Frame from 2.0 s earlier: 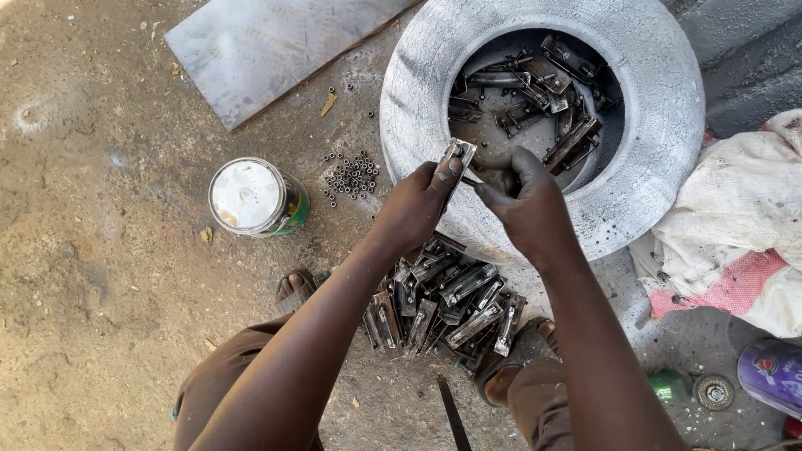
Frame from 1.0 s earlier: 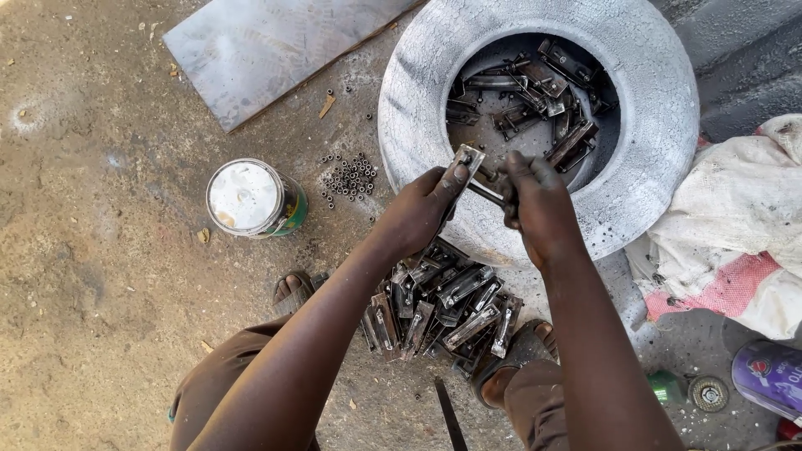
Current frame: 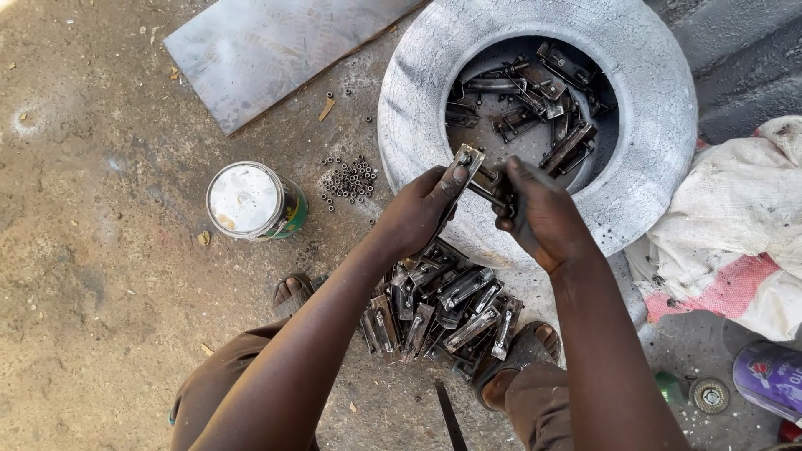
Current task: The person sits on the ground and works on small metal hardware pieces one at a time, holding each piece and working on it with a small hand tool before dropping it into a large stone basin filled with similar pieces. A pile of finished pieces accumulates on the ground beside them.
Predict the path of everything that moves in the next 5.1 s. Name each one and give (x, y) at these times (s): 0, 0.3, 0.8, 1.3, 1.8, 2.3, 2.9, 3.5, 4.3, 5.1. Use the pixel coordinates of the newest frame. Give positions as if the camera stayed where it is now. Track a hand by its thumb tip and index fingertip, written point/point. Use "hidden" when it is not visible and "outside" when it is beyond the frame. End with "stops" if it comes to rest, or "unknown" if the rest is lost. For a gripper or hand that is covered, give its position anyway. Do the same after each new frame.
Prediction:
metal bracket with bolts: (454, 183) (454, 184) (453, 182) (456, 187) (452, 197) (488, 283) hidden hidden hidden hidden
small steel nuts: (499, 208) (504, 204) (503, 204) (502, 204) (517, 200) (531, 189) hidden hidden hidden hidden
left hand: (457, 164)/(459, 186) (457, 166)/(459, 187) (457, 165)/(460, 186) (459, 170)/(460, 192) (466, 185)/(453, 199) (510, 273)/(492, 247) (409, 163)/(403, 174) (408, 156)/(409, 169) (408, 169)/(407, 177) (417, 165)/(420, 173)
right hand: (506, 167)/(500, 169) (506, 170)/(496, 168) (505, 175)/(499, 169) (508, 169)/(497, 172) (517, 167)/(520, 171) (543, 157)/(538, 162) (414, 197)/(410, 199) (431, 141)/(419, 146) (469, 136)/(473, 137) (514, 165)/(521, 165)

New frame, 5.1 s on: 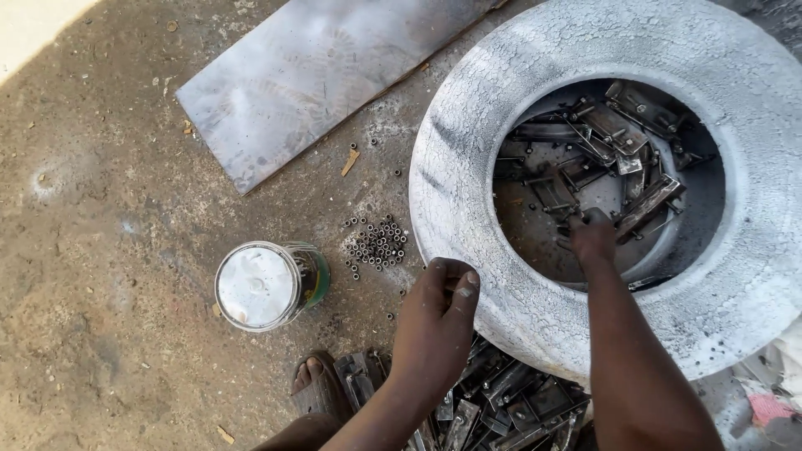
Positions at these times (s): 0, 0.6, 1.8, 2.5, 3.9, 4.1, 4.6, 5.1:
metal bracket with long bolts: (560, 207) (543, 204) (448, 298) (436, 278) (442, 282) (444, 281) (439, 285) (436, 281)
left hand: (471, 281)/(474, 283) (460, 252)/(486, 246) (374, 250)/(447, 257) (383, 239)/(446, 253) (394, 241)/(451, 259) (401, 243)/(453, 260) (396, 244)/(450, 260) (391, 243)/(441, 257)
right hand: (575, 216)/(583, 214) (588, 251)/(573, 229) (509, 355)/(486, 331) (507, 354)/(481, 329) (498, 363)/(494, 344) (495, 346)/(489, 342) (501, 342)/(490, 340) (503, 338)/(493, 340)

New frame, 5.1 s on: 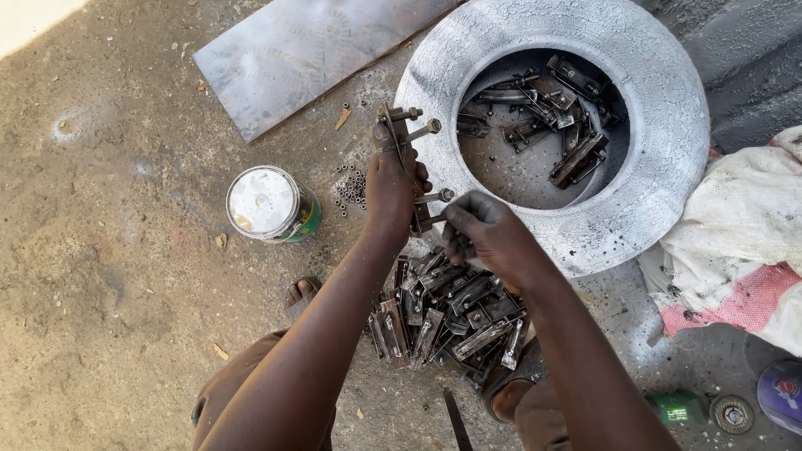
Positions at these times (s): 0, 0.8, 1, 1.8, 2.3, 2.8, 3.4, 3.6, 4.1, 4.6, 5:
left hand: (377, 132)/(413, 157) (407, 135)/(411, 162) (409, 136)/(411, 161) (416, 135)/(413, 157) (411, 136)/(410, 156) (406, 137)/(405, 152) (407, 136)/(403, 153) (408, 135)/(405, 151) stops
right hand: (455, 209)/(449, 220) (458, 205)/(462, 198) (470, 214)/(454, 198) (465, 206)/(462, 195) (461, 211)/(458, 199) (469, 196)/(466, 192) (463, 201)/(462, 185) (461, 205)/(459, 187) (462, 199)/(459, 197) (458, 203)/(457, 193) (461, 199)/(464, 200)

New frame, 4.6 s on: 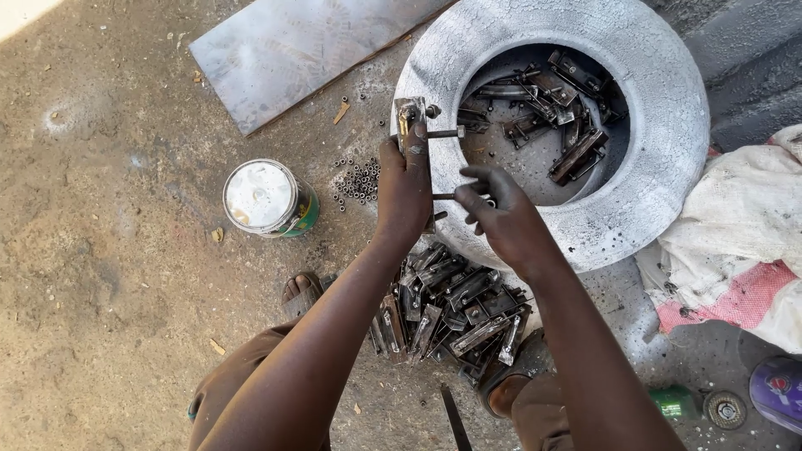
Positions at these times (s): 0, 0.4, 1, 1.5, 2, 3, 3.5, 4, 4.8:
metal bracket with long bolts: (416, 163) (417, 162) (420, 165) (420, 165) (453, 171) (451, 170) (453, 172) (449, 171) (469, 192)
small steel nuts: (490, 203) (488, 203) (485, 203) (488, 200) (514, 206) (504, 212) (506, 208) hidden hidden
left hand: (419, 127)/(413, 145) (418, 127)/(412, 144) (421, 129)/(414, 145) (423, 129)/(414, 144) (469, 151)/(445, 156) (468, 154)/(442, 155) (470, 155)/(444, 157) (466, 155)/(442, 156) (482, 168)/(473, 184)
right hand: (461, 198)/(460, 188) (464, 194)/(467, 195) (459, 201)/(463, 194) (461, 196)/(470, 189) (516, 156)/(495, 186) (505, 164)/(497, 171) (501, 171)/(498, 176) (500, 167)/(500, 168) (526, 159)/(514, 168)

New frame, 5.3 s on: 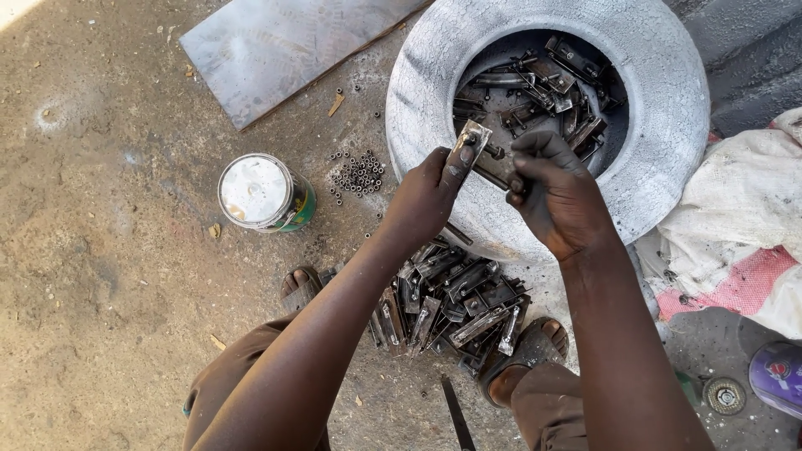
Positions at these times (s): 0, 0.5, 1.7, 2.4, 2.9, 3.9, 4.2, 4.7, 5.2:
metal bracket with long bolts: (454, 177) (458, 177) (456, 177) (457, 175) (455, 175) (456, 176) (432, 175) (432, 303) (432, 303)
small steel nuts: hidden hidden hidden hidden (515, 184) (509, 185) (500, 198) (486, 218) hidden
left hand: (465, 150)/(461, 172) (469, 150)/(464, 172) (469, 152)/(463, 174) (468, 149)/(466, 176) (467, 148)/(465, 175) (465, 146)/(467, 175) (452, 145)/(430, 163) (459, 240)/(441, 225) (377, 138)/(387, 150)
right hand: (517, 152)/(515, 148) (514, 153)/(508, 147) (512, 163)/(510, 145) (516, 151)/(508, 147) (515, 160)/(502, 147) (521, 151)/(501, 149) (482, 168)/(479, 180) (476, 180)/(474, 193) (414, 218)/(414, 222)

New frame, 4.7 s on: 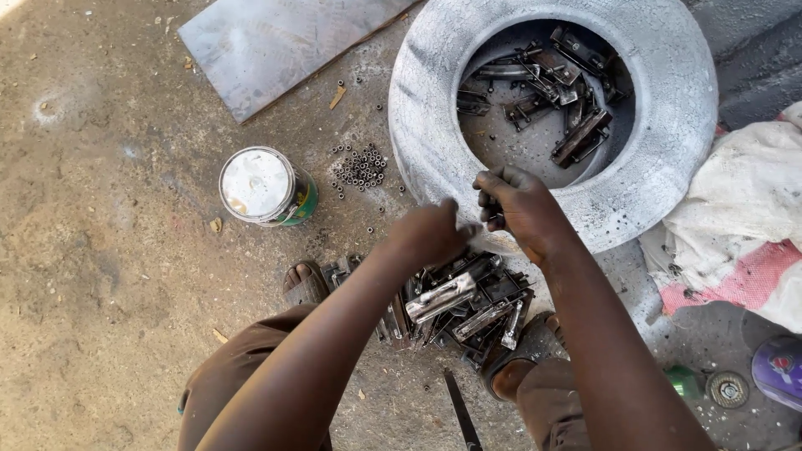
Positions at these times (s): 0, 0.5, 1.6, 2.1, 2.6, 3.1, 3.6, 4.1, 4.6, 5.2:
metal bracket with bolts: (471, 103) (471, 103) (471, 103) (471, 113) (499, 79) (421, 123) (421, 117) (433, 127) stops
left hand: (465, 236)/(447, 220) (385, 131)/(394, 143) (414, 142)/(417, 153) (413, 147)/(416, 153) (457, 144)/(450, 147) (494, 165)/(447, 135) (455, 113)/(410, 123) (456, 122)/(418, 121) (449, 123)/(414, 117) (449, 124)/(411, 112)
right hand: (483, 175)/(481, 188) (419, 213)/(419, 217) (473, 146)/(479, 127) (478, 134)/(489, 122) (526, 93)/(543, 112) (505, 164)/(480, 185) (468, 174)/(464, 178) (460, 175)/(462, 174) (461, 179)/(457, 172) (461, 176)/(457, 168)

